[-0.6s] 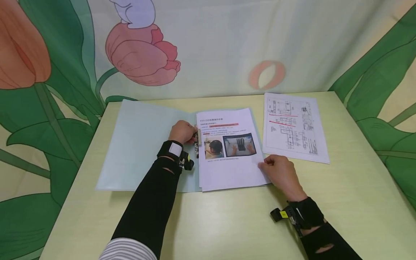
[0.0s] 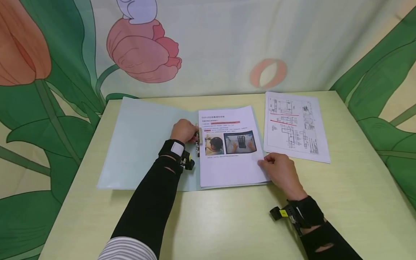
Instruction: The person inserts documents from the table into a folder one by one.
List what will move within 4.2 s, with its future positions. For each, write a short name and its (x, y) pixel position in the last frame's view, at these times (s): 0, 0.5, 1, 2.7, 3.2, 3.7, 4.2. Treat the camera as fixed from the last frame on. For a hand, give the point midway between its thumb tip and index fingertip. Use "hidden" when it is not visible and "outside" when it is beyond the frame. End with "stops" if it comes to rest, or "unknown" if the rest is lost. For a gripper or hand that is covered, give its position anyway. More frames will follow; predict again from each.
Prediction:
technical drawing sheet with two close red lines: (296, 126) (296, 126) (296, 126) hidden (245, 132) (238, 146) (233, 146)
right hand: (259, 162) (272, 155) (311, 142) unknown

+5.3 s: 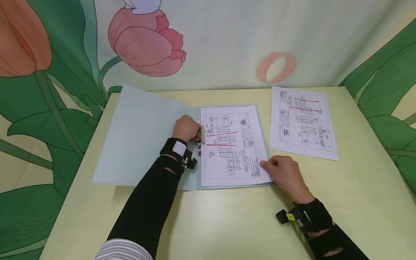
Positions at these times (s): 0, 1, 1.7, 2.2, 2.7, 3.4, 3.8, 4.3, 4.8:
technical drawing sheet with short and long red lines: (302, 122) (302, 122) (302, 121) (302, 120) (307, 115) (255, 124) (245, 145) (239, 144) (236, 145)
right hand: (261, 165) (313, 136) (320, 135) (328, 135) (335, 125) (280, 142) (269, 152) (263, 152) (260, 152)

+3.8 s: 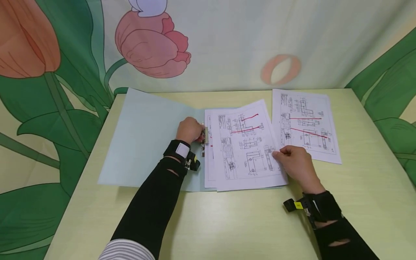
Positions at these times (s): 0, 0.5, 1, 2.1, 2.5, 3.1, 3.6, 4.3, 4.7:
technical drawing sheet with short and long red lines: (248, 147) (243, 146) (239, 146) stops
technical drawing sheet with two long diverging red lines: (305, 125) (305, 125) (305, 125) (305, 125) (305, 125) (305, 125) (308, 125) (311, 123) (319, 110)
right hand: (272, 154) (266, 154) (263, 154) (267, 152) (276, 147) (317, 141) (326, 140) (339, 133) (331, 125)

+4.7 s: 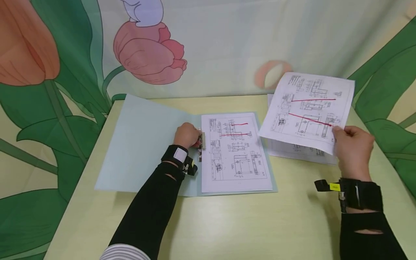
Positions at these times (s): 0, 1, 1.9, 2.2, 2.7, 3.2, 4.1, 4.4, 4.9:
technical drawing sheet with two long diverging red lines: (308, 113) (246, 147) (240, 150) (237, 150) stops
technical drawing sheet with slanted red lines: (301, 151) (301, 151) (301, 151) (301, 151) (301, 151) (301, 151) (301, 151) (301, 151) (301, 125)
right hand: (325, 129) (269, 161) (264, 163) (261, 163) (260, 163) (260, 162) (292, 142) (297, 147) (313, 143)

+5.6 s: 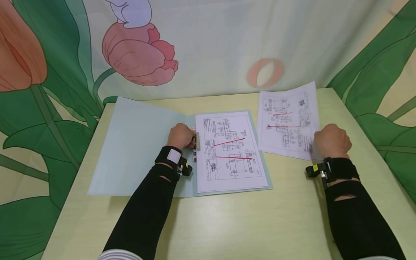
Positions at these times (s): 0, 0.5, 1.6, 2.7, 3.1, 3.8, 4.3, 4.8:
technical drawing sheet with slanted red lines: (289, 121) (299, 110) (239, 145) (230, 149) stops
printed sheet with two large photos: hidden (272, 127) (272, 127) (272, 127) (272, 127) (272, 127) (272, 127) (290, 124)
right hand: (318, 137) (329, 121) (265, 155) (255, 158) (256, 157) (280, 144) (307, 139) (305, 140)

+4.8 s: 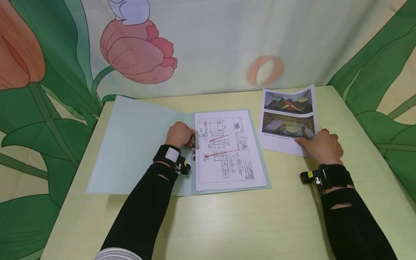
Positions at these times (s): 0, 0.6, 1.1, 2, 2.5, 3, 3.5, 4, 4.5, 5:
printed sheet with two large photos: (289, 121) (289, 118) (306, 103) (243, 140) (230, 146) (228, 147) (227, 147) (227, 148) (226, 148) (231, 148)
right hand: (305, 139) (313, 132) (320, 130) (269, 155) (257, 159) (254, 160) (253, 160) (254, 160) (239, 144) (231, 145)

